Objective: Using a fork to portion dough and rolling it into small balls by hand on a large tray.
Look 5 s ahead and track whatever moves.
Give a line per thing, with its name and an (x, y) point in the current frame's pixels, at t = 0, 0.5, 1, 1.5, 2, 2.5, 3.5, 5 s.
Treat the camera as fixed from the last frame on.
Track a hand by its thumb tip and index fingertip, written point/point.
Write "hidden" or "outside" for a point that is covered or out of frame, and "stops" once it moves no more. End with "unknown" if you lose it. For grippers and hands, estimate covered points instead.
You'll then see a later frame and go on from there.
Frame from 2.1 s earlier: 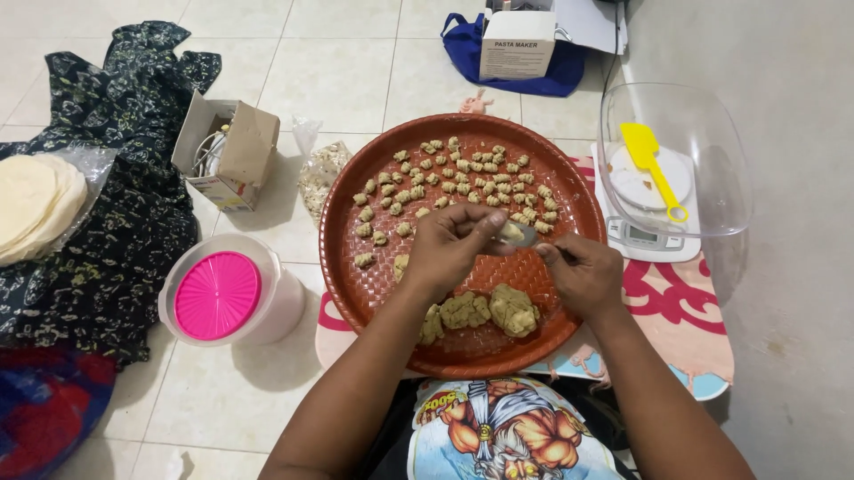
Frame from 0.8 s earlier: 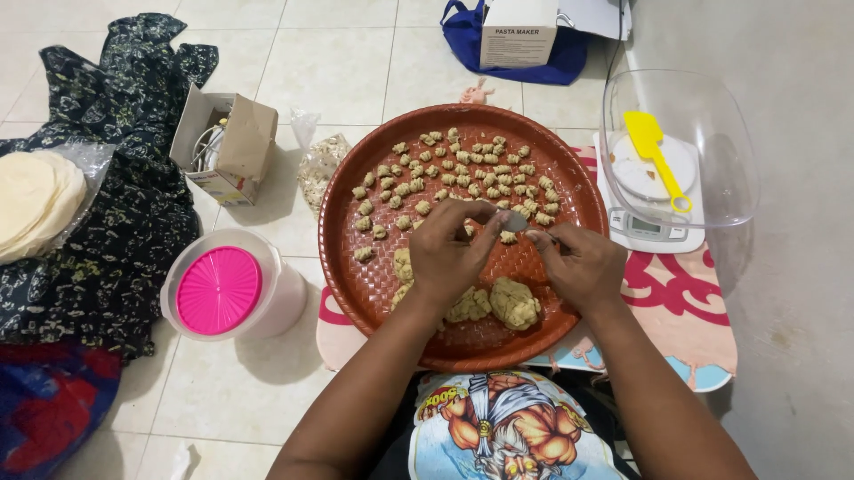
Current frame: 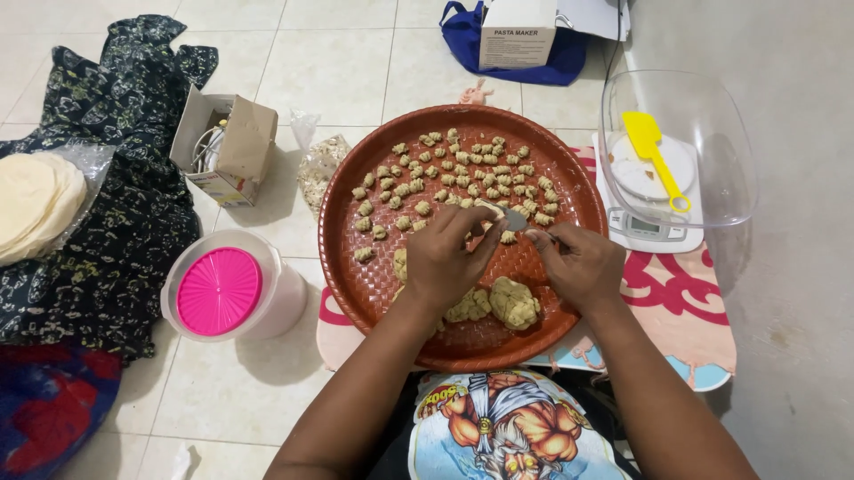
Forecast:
small dough piece: (491, 208) (490, 209) (491, 211) (491, 212) (488, 207) (484, 206) (477, 207) (474, 216)
left hand: (495, 221)/(492, 217) (497, 220)/(494, 215) (491, 215)/(489, 207) (490, 217)/(484, 214) (493, 219)/(493, 212) (481, 216)/(479, 205) (469, 219)/(471, 207) (474, 230)/(474, 219)

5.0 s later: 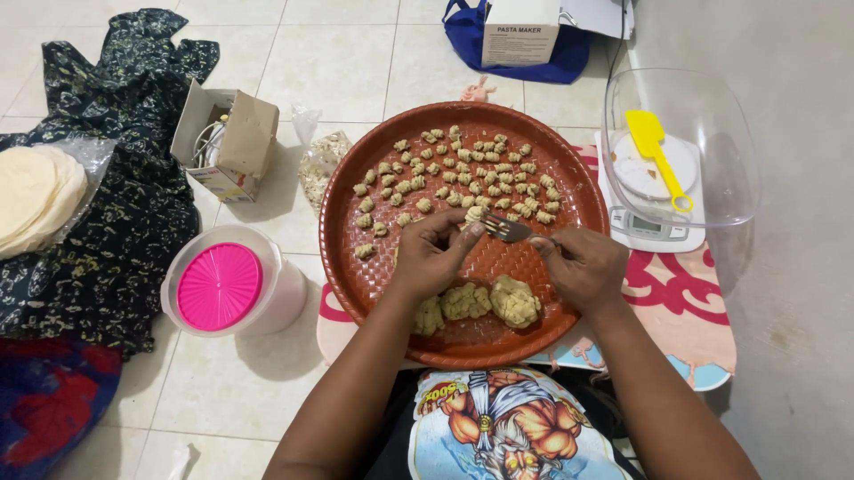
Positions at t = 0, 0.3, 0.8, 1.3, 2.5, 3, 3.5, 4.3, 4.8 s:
metal fork: (514, 232) (512, 232) (510, 234) (509, 226) (509, 227) (504, 216) (503, 223) (507, 227) (512, 222)
small dough piece: (475, 215) (472, 213) (470, 215) (431, 204) (346, 233) stops
smaller lump of dough: (466, 301) (466, 301) (466, 301) (466, 301) (466, 301) (466, 301) (466, 301) (476, 302) (486, 307)
left hand: (476, 229)/(475, 218) (473, 225)/(470, 217) (473, 226)/(465, 218) (435, 208)/(434, 201) (351, 237)/(344, 228) (434, 270)/(430, 245) (438, 282)/(426, 248) (472, 328)/(481, 288) (470, 310)/(488, 285)
right hand: (536, 232)/(550, 253) (533, 232)/(549, 254) (533, 233)/(550, 255) (529, 232)/(549, 252) (527, 234)/(546, 251) (529, 233)/(539, 233) (526, 238)/(533, 236) (545, 231)/(548, 248) (552, 225)/(551, 244)

